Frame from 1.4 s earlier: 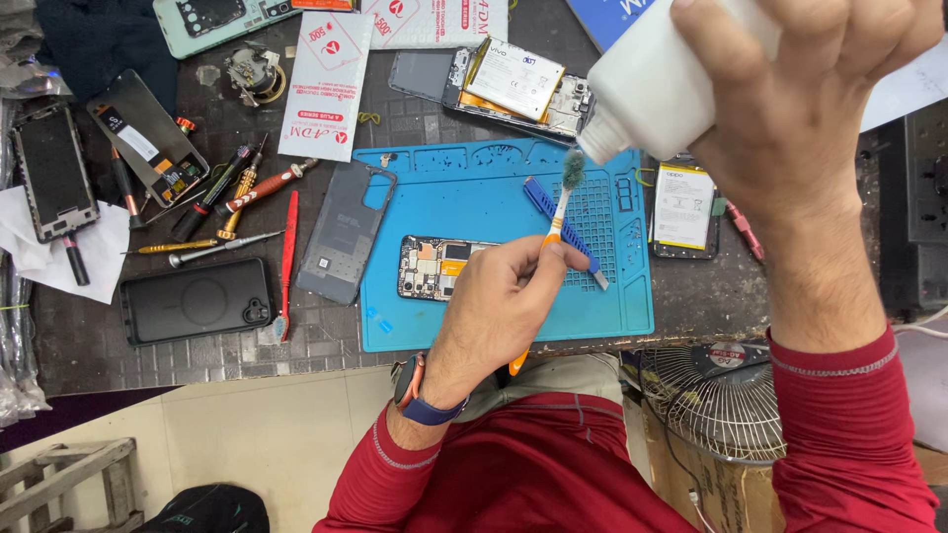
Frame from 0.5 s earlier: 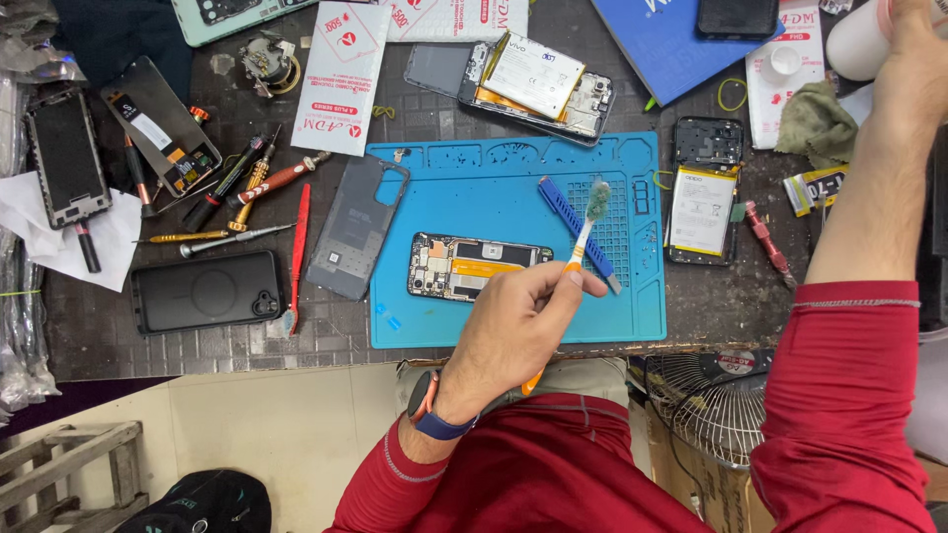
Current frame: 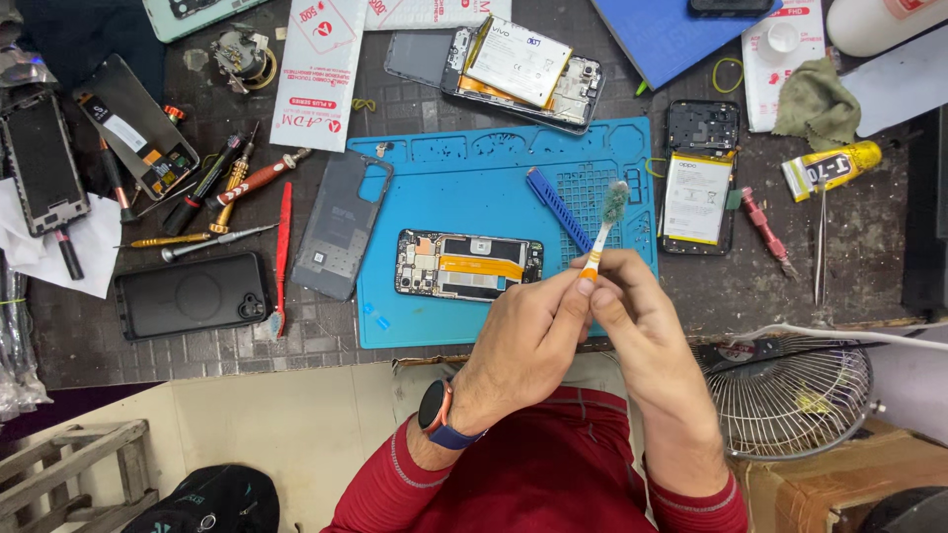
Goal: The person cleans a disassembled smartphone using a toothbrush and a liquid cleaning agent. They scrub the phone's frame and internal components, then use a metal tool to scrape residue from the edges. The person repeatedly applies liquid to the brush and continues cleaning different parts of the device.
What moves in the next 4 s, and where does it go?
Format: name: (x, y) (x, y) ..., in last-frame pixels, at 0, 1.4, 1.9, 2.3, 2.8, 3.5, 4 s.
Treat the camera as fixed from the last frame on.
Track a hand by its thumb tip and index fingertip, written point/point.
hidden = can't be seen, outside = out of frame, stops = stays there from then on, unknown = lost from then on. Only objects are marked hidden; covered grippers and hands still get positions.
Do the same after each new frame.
orange and white toothbrush: (587, 277) (653, 279) (630, 346) (562, 359) stops
disassembled phone frame with orange ribbon cable: (468, 268) (491, 272) (503, 280) stops
left hand: (584, 282)/(597, 305) (537, 316)/(536, 236) (521, 323)/(539, 248) (475, 288)/(531, 251) (475, 286)/(533, 253) stops
right hand: (597, 288)/(580, 269) (629, 279)/(652, 265) (600, 333)/(634, 316) (533, 350)/(528, 339) (543, 348)/(539, 319) (541, 356)/(541, 324) (549, 343)/(552, 317)

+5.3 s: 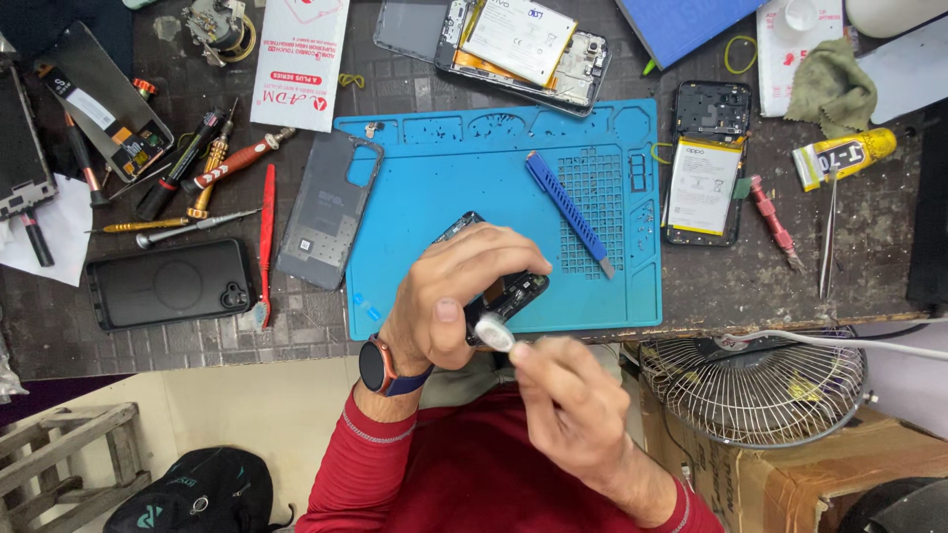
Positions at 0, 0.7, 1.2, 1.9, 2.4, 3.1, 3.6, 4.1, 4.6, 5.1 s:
orange and white toothbrush: (545, 376) (582, 349) (580, 342) (566, 343) (579, 348) (595, 356) (572, 390) (608, 343) (639, 289) (626, 295)
disassembled phone frame with orange ribbon cable: (489, 277) (487, 282) (445, 288) (487, 283) (492, 280) (498, 263) (500, 265) (516, 279) (531, 278) (527, 262)
left hand: (465, 294)/(533, 264) (459, 291)/(534, 264) (335, 373)/(470, 264) (468, 360)/(480, 318) (514, 358)/(520, 328) (538, 312)/(536, 290) (543, 306)/(542, 280) (561, 292)/(591, 256) (552, 292)/(554, 264) (534, 274)/(524, 258)
right hand: (523, 361)/(529, 346) (560, 326)/(571, 304) (565, 340)/(599, 312) (557, 354)/(574, 309) (576, 367)/(577, 318) (582, 349)/(593, 310) (553, 379)/(563, 357) (553, 313)/(578, 289) (598, 276)/(608, 266) (620, 287)/(635, 239)

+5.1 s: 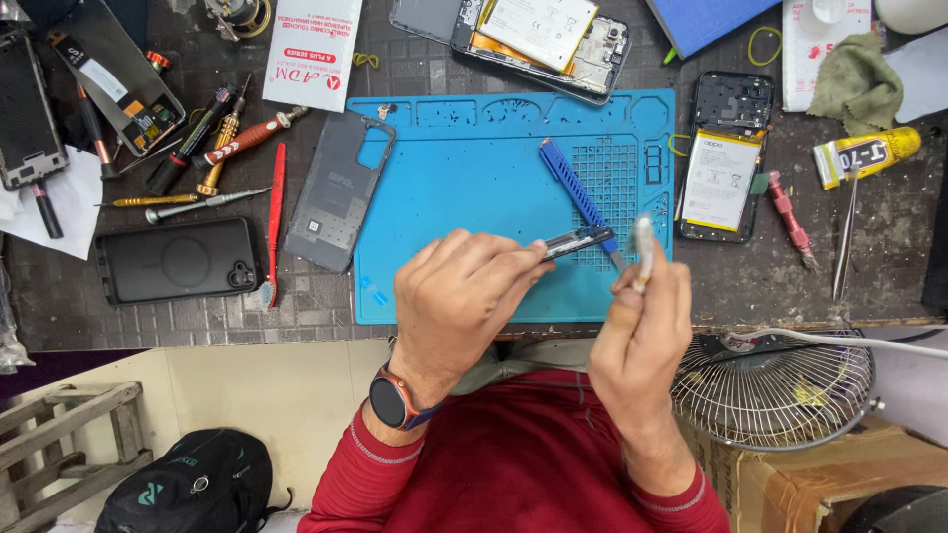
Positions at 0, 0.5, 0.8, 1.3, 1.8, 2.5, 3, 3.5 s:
orange and white toothbrush: (637, 290) (580, 315) (578, 309) (574, 294) (578, 284) (571, 295) (612, 278) (632, 267)
disassembled phone frame with orange ribbon cable: (539, 253) (522, 247) (521, 245) (501, 249) (506, 244) (510, 248) stops
left hand: (545, 266)/(536, 249) (533, 267)/(529, 257) (532, 266)/(529, 253) (489, 266)/(474, 246) (489, 262)/(482, 251) (489, 271)/(483, 259) stops
right hand: (632, 282)/(649, 233) (587, 316)/(565, 267) (582, 315)/(566, 260) (572, 301)/(561, 246) (583, 299)/(565, 231) (577, 309)/(549, 245) (612, 296)/(598, 222) (631, 281)/(628, 209)

